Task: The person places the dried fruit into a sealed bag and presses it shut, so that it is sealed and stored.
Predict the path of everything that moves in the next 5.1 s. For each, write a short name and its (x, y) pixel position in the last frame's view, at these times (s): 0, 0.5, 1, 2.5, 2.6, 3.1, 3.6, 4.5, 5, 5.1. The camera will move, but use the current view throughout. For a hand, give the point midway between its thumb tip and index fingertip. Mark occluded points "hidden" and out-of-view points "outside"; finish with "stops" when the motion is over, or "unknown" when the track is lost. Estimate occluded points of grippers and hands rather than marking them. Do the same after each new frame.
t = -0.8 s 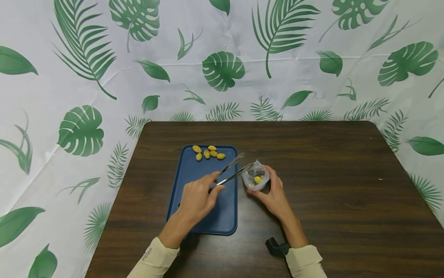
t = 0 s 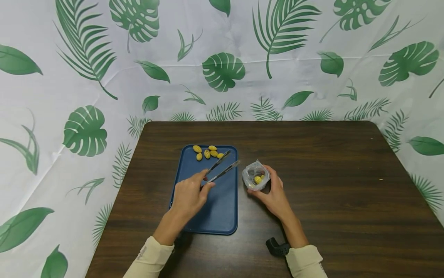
metal tongs: (212, 175) (208, 172) (202, 171) (191, 169) (191, 169) (188, 169) (188, 169) (180, 168) stops
yellow oval dried fruit: (199, 157) (199, 157) (199, 157) (199, 157) (199, 157) (199, 157) (198, 156) (192, 155) (189, 152) (189, 151)
left hand: (214, 177) (209, 175) (203, 174) (192, 171) (191, 171) (188, 171) (187, 171) (181, 172) (178, 170) (177, 170)

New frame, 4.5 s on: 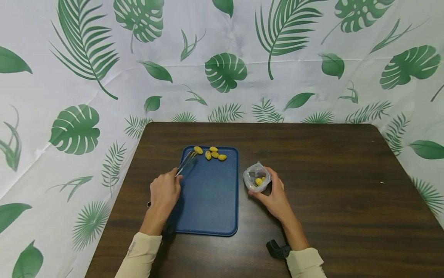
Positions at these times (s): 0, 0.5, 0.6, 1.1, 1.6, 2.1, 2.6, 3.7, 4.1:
metal tongs: (181, 168) (178, 166) (178, 166) (179, 164) (183, 165) (188, 167) (195, 166) (207, 170) (212, 172)
yellow oval dried fruit: (193, 154) (190, 152) (190, 151) (192, 149) (197, 149) (203, 150) (212, 151) (224, 156) (230, 157)
left hand: (181, 172) (178, 170) (178, 170) (180, 169) (184, 169) (189, 170) (195, 172) (207, 173) (212, 175)

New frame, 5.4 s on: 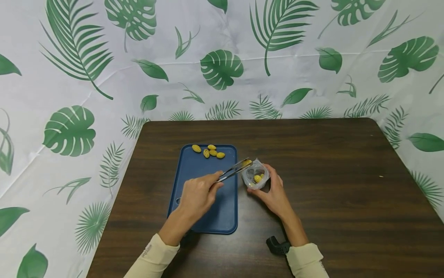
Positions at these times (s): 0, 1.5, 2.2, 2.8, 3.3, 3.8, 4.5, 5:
metal tongs: (227, 175) (221, 171) (212, 169) (206, 169) stops
yellow oval dried fruit: (247, 163) (252, 172) stops
left hand: (226, 178) (223, 174) (212, 173) (207, 172) (205, 172) (205, 170) stops

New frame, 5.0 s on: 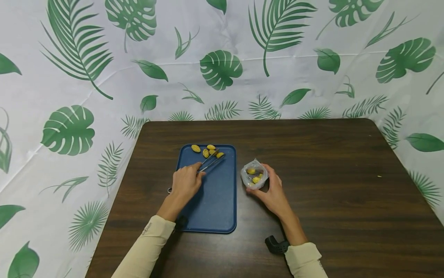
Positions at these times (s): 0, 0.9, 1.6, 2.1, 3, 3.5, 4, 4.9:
metal tongs: (205, 166) (200, 167) (195, 165) (195, 164) (199, 164) (202, 165) (207, 166) (214, 169)
yellow oval dried fruit: (220, 155) (215, 155) (211, 150) (213, 148) (217, 148) (221, 149) (227, 150) (236, 153)
left hand: (206, 168) (202, 169) (197, 167) (195, 166) (198, 167) (202, 168) (206, 170) (214, 173)

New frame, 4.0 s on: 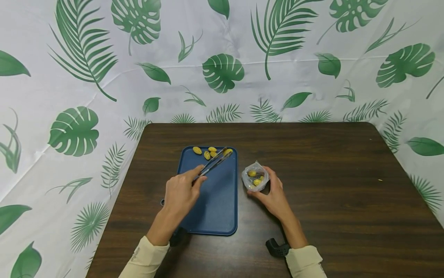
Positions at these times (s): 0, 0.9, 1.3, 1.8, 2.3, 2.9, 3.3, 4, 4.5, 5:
metal tongs: (209, 168) (216, 170) (221, 171) (226, 174) (231, 177) (231, 177) (224, 177) (214, 171) (210, 170) (205, 170)
yellow oval dried fruit: (228, 152) (238, 155) (243, 157) (248, 161) (252, 165) (250, 179) stops
left hand: (208, 172) (216, 174) (221, 175) (226, 178) (230, 181) (230, 181) (226, 180) (214, 174) (211, 174) (207, 173)

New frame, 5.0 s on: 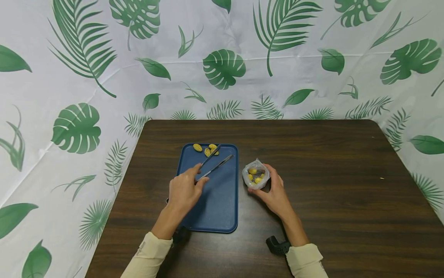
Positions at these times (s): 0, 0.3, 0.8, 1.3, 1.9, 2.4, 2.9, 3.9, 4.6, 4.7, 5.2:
metal tongs: (206, 168) (203, 167) (199, 165) (196, 164) (196, 164) (195, 164) (194, 165) (195, 162) (198, 164) (199, 164) (204, 164)
yellow oval dried fruit: (207, 152) (207, 152) (207, 152) (207, 152) (207, 152) (208, 152) (207, 153) (208, 148) (214, 150) (215, 150) (221, 151)
left hand: (208, 171) (206, 169) (201, 167) (198, 166) (196, 165) (196, 167) (195, 168) (196, 166) (200, 166) (201, 166) (205, 168)

